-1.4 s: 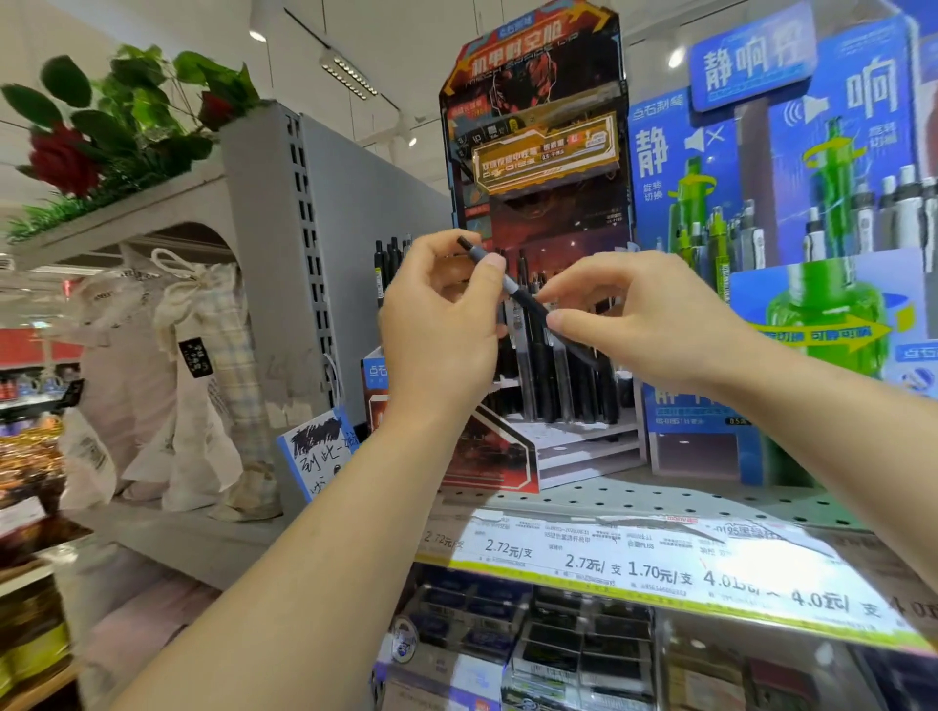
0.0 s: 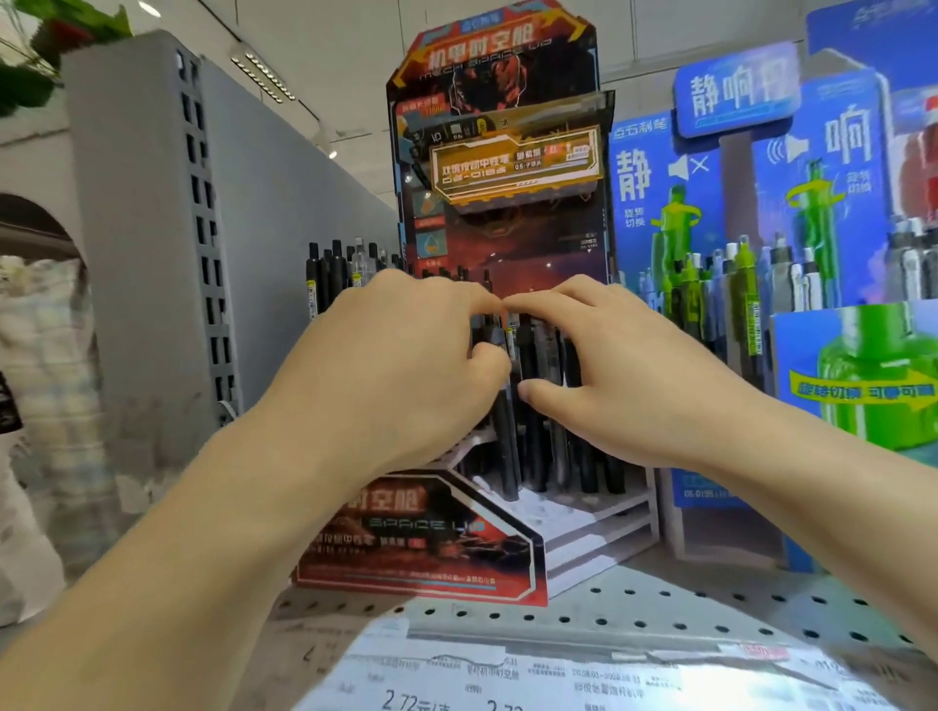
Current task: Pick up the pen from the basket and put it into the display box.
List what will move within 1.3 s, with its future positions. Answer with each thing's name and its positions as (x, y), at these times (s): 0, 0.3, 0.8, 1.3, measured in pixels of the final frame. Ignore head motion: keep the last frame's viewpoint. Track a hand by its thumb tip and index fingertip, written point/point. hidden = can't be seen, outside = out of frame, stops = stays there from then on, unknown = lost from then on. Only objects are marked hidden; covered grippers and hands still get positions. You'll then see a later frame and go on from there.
left hand: (494, 327)/(518, 283) (500, 333)/(524, 291) (497, 370)/(526, 272) (439, 267)/(431, 291)
right hand: (513, 374)/(499, 281) (530, 361)/(516, 292) (533, 376)/(517, 296) (555, 367)/(520, 293)

